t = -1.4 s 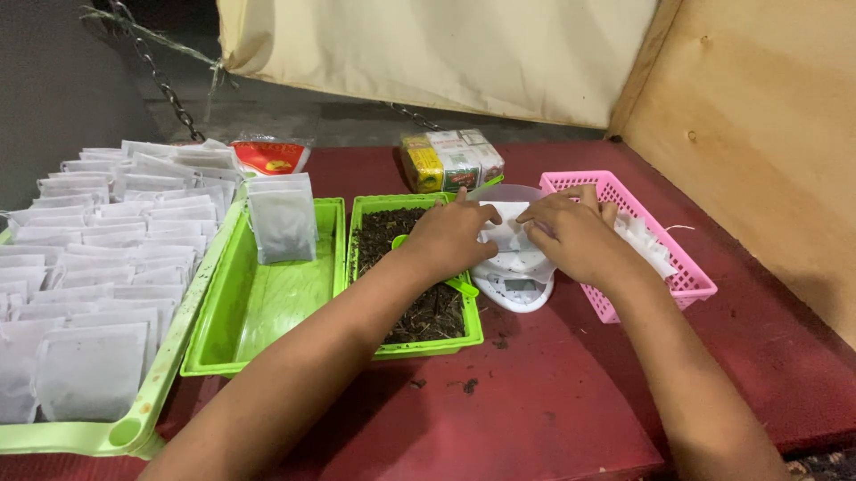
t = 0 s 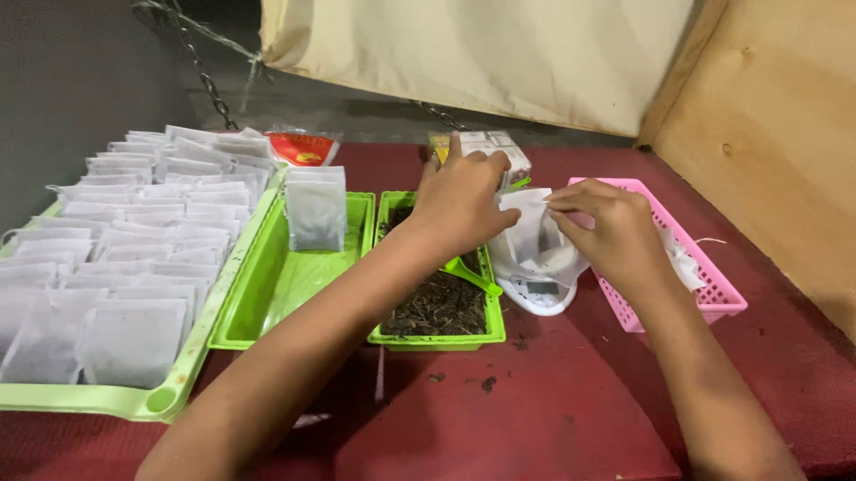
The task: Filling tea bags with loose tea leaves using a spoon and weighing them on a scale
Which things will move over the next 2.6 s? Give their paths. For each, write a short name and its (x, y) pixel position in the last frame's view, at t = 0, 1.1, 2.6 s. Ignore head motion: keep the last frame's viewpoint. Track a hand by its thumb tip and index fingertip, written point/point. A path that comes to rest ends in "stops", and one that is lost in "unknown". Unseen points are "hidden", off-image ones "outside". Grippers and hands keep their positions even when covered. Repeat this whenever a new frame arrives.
filled white tea bag: (526, 230) (289, 215) (332, 228)
left hand: (514, 216)/(502, 173) (278, 199)/(279, 181) (584, 224)/(583, 214)
right hand: (558, 217)/(548, 211) (307, 204)/(304, 200) (661, 258)/(666, 245)

